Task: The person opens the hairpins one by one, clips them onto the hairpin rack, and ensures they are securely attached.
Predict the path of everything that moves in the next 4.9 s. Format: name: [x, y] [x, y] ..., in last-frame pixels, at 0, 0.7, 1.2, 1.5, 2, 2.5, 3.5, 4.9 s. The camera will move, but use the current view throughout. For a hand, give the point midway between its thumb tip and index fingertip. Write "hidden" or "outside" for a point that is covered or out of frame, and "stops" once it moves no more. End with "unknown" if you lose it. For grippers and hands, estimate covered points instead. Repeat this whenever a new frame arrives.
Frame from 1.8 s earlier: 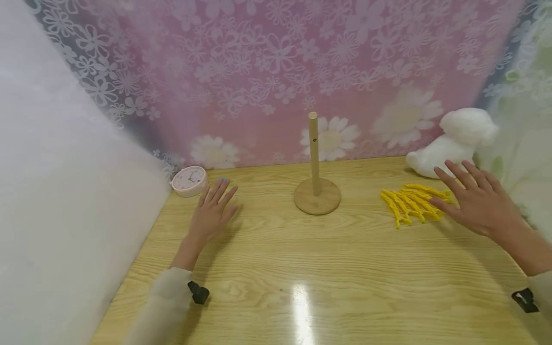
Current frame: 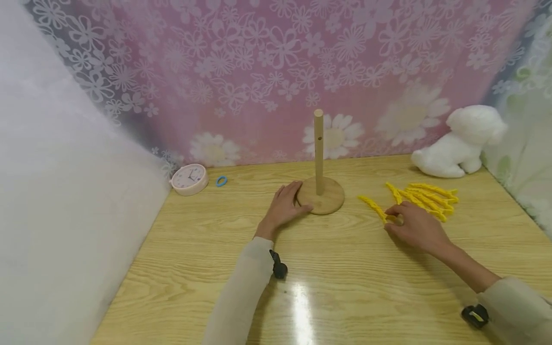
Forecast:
yellow hairpin: [377, 208] [373, 205] [369, 199] [361, 193] [349, 188] [334, 186] [324, 191] [324, 191]
right hand: [389, 221] [390, 213] [387, 202] [381, 197] [369, 189] [354, 187] [344, 189] [409, 200]

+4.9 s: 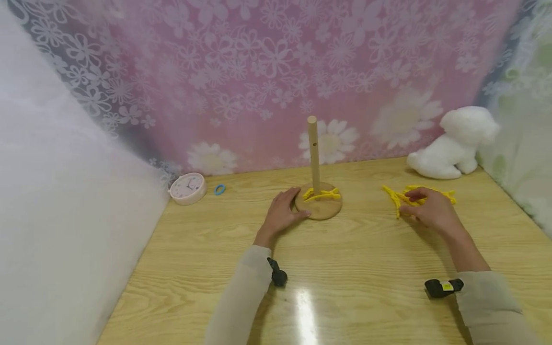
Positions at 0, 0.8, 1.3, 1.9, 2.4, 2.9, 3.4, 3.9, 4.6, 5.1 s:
yellow hairpin: [395, 199] [381, 200] [381, 202] [379, 194] [357, 185] [348, 183] [335, 184] [321, 188] stops
right hand: [406, 202] [394, 204] [396, 207] [394, 194] [379, 181] [368, 183] [353, 183] [340, 184] stops

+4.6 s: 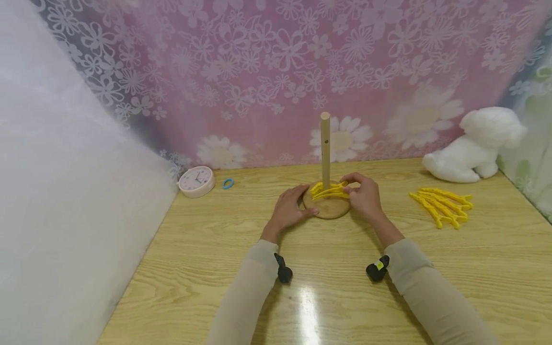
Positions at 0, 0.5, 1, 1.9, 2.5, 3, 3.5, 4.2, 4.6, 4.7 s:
yellow hairpin: [430, 208] [430, 208] [430, 208] [430, 208] [430, 208] [411, 208] [401, 209] [396, 211] [383, 195] [382, 195]
right hand: [348, 185] [348, 185] [350, 184] [423, 203] [445, 215] [422, 214] [414, 213] [414, 206] [400, 196] [397, 194]

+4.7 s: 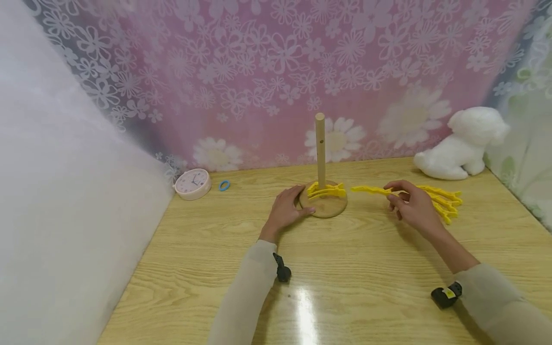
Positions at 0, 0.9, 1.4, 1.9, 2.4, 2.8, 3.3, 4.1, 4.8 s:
yellow hairpin: [376, 191] [349, 174] [336, 178] [329, 180] [326, 182] stops
right hand: [390, 192] [364, 176] [352, 176] [344, 178] [340, 180] [340, 181] [340, 182] [343, 179] [408, 190]

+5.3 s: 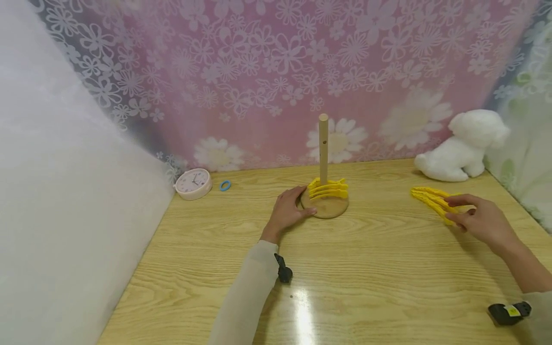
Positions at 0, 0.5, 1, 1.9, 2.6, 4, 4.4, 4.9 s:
yellow hairpin: [434, 205] [433, 205] [418, 210] [415, 203] [395, 185] [341, 176] [334, 176] [330, 178]
right hand: [448, 207] [444, 213] [432, 212] [434, 204] [414, 185] [363, 174] [356, 175] [349, 176]

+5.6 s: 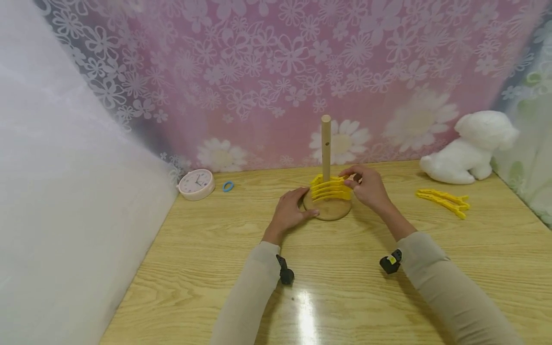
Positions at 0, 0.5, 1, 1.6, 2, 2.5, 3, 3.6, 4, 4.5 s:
yellow hairpin: [442, 201] [442, 201] [442, 201] [442, 201] [442, 201] [445, 203] [431, 207] [430, 207] [432, 207] [421, 188]
right hand: [348, 179] [349, 177] [385, 180] [446, 201] [466, 207] [460, 209] [442, 210] [446, 211] [450, 200] [438, 188]

